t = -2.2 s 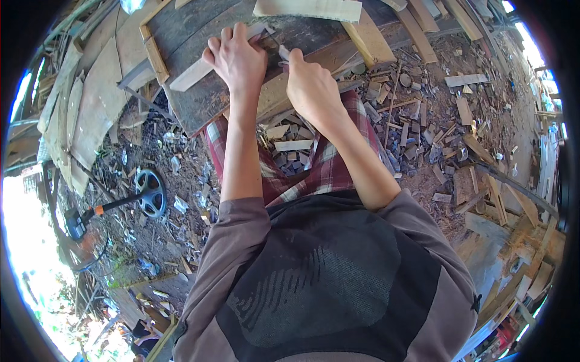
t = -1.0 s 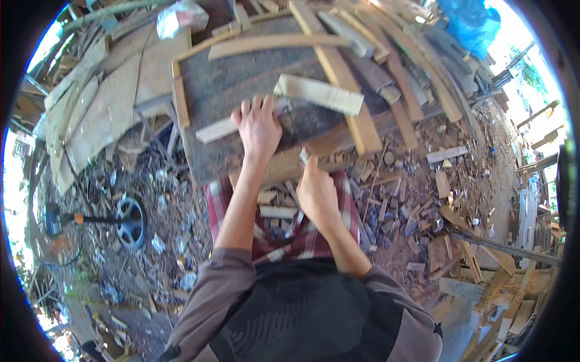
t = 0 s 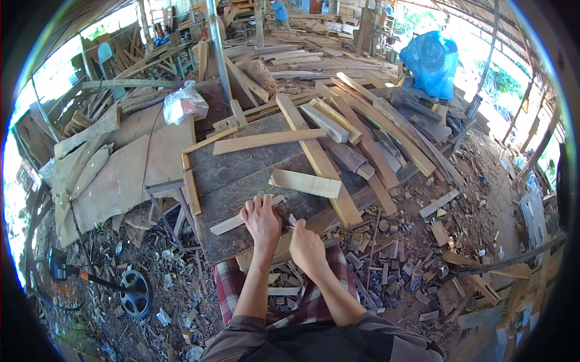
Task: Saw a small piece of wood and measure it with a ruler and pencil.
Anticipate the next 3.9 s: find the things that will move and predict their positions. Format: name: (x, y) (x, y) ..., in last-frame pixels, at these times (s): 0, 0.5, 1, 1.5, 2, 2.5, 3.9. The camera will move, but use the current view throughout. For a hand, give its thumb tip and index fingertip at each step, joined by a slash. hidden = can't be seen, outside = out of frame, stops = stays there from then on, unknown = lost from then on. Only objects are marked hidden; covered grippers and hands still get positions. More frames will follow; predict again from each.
thin saw blade with wrapped handle: (287, 211) (297, 222) (297, 224) (291, 216) (290, 218) (287, 205) (290, 214)
left hand: (272, 208)/(268, 199) (272, 203)/(269, 196) (268, 201)/(264, 194) stops
right hand: (297, 234)/(301, 230) (312, 253)/(318, 249) (319, 264)/(321, 260) (305, 246)/(312, 245) (309, 252)/(312, 247) (300, 229)/(303, 225) (305, 243)/(308, 238)

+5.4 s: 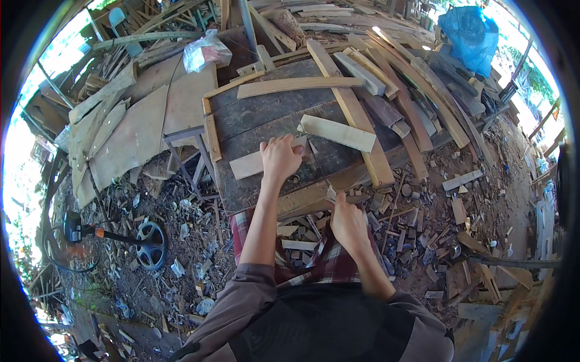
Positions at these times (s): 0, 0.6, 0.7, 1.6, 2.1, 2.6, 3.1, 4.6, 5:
thin saw blade with wrapped handle: (321, 169) (311, 158) (317, 159) (317, 175) (311, 160) (318, 164) (318, 170) (317, 165) (318, 161)
right hand: (339, 211)/(342, 204) (326, 185)/(328, 180) (330, 188)/(333, 183) (335, 215)/(339, 209) (326, 191)/(329, 185) (332, 193)/(335, 187) (331, 205)/(338, 201) (333, 203)/(336, 197) (330, 195)/(332, 188)

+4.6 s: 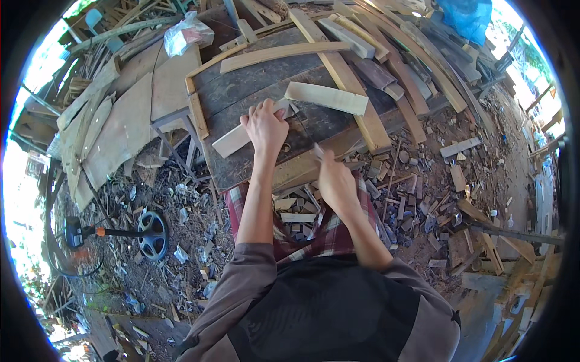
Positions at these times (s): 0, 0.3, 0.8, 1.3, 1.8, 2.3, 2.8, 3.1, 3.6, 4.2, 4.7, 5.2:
thin saw blade with wrapped handle: (306, 132) (307, 127) (311, 126) (309, 139) (311, 143) (310, 140) (311, 140) (309, 137) (308, 131) (300, 127) (309, 135) (300, 129)
right hand: (326, 170)/(329, 163) (322, 162)/(324, 155) (328, 164)/(331, 157) (327, 179)/(331, 171) (328, 182)/(334, 175) (329, 180)/(333, 175) (328, 181)/(332, 174) (330, 177)/(334, 170) (330, 166)/(333, 161) (321, 160)/(321, 148) (334, 179)/(336, 166) (320, 164)/(320, 153)

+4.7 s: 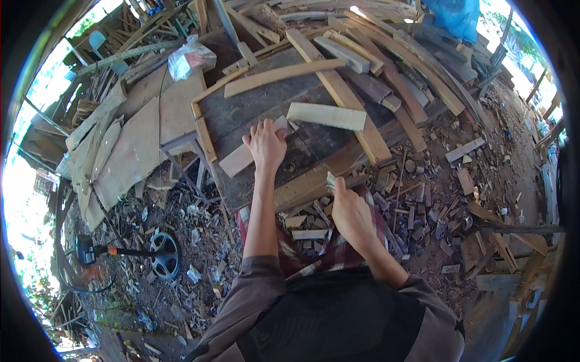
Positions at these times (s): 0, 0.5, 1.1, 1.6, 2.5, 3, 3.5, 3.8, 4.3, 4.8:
small pale wooden slat: (252, 148) (254, 154) (258, 154) (263, 156) (266, 160) (270, 159) (262, 157) (261, 162) stops
left hand: (280, 133)/(274, 126) (282, 138)/(275, 131) (285, 140)/(279, 135) (287, 145)/(284, 138) (292, 147)/(289, 138) (294, 147)/(291, 136) (287, 145)/(284, 134) (287, 149)/(284, 139) stops
right hand: (341, 198)/(341, 185) (326, 184)/(326, 173) (327, 185)/(327, 174) (328, 181)/(329, 170) (331, 182)/(329, 170) (334, 181)/(334, 171) (335, 194)/(335, 182) (328, 181)/(327, 172) (327, 180)/(327, 171) (324, 176)/(324, 167)

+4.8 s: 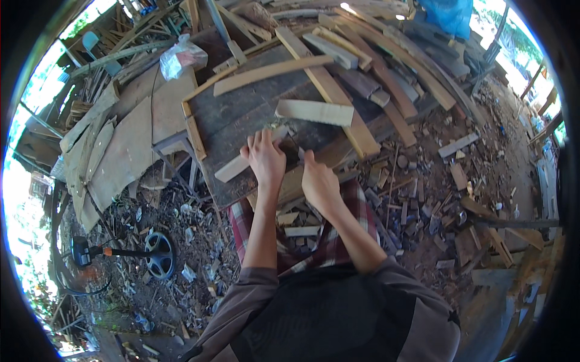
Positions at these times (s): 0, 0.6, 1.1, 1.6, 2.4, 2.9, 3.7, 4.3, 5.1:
small pale wooden slat: (249, 157) (252, 154) (242, 155) (237, 153) (231, 153) (236, 160) (241, 168) (241, 170) (246, 168)
thin saw blade with wrapped handle: (295, 145) (299, 145) (312, 157) (321, 143) (310, 148) (305, 152) (291, 163) (291, 163) (286, 148)
left hand: (275, 143)/(272, 134) (278, 141)/(274, 132) (266, 141)/(261, 132) (254, 137)/(248, 115) (247, 131)/(236, 107) (263, 143)/(249, 119) (267, 154)/(261, 140) (266, 152)/(264, 143) (270, 151)/(269, 140)
right hand: (313, 170)/(312, 161) (315, 172)/(314, 164) (340, 194)/(342, 190) (346, 192)/(354, 191) (341, 197)/(347, 191) (336, 197)/(343, 193) (311, 198)/(317, 196) (316, 197)/(320, 194) (306, 177)/(310, 172)

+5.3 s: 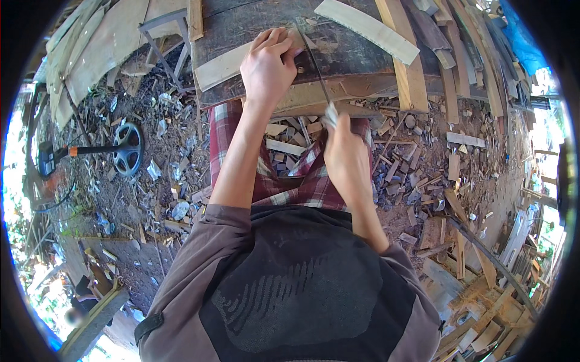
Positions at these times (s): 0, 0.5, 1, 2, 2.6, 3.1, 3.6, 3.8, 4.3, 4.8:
small pale wooden slat: (246, 61) (251, 58) (255, 58) (259, 56) stops
thin saw blade with wrapped handle: (318, 74) (315, 57) (326, 84) (329, 89) (328, 81) (323, 65) (321, 58) (324, 65) (330, 87) (328, 78)
left hand: (292, 49)/(293, 39) (295, 50)/(297, 38) (300, 51)/(303, 37) (307, 52)/(308, 38) (304, 51)/(305, 37) (302, 50)/(302, 35) (303, 50)/(303, 36) stops
right hand: (339, 135)/(340, 128) (331, 108)/(334, 101) (335, 148)/(342, 142) (336, 156)/(344, 152) (336, 145)/(344, 144) (331, 115)/(339, 112) (331, 106)/(338, 103) (334, 118)/(341, 110) (335, 153)/(343, 150) (334, 138)/(343, 134)

